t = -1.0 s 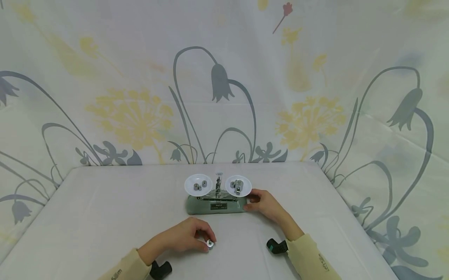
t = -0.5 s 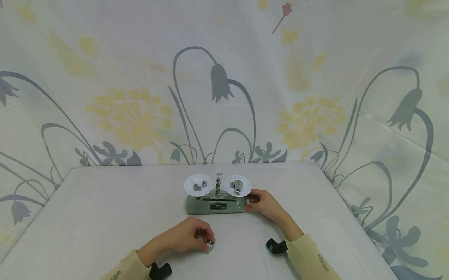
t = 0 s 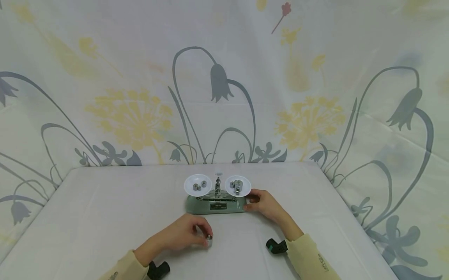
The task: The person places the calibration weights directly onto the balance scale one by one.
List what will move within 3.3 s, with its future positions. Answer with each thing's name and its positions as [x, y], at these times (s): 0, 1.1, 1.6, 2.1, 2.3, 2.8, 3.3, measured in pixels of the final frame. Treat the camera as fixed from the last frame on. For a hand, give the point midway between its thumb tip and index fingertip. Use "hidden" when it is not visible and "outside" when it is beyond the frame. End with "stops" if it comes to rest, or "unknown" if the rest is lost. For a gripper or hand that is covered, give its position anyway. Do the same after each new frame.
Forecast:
small silver calibration weight: [209, 241] [187, 205] [188, 189] [193, 188] stops
left hand: [212, 239] [192, 205] [192, 190] [197, 189] stops

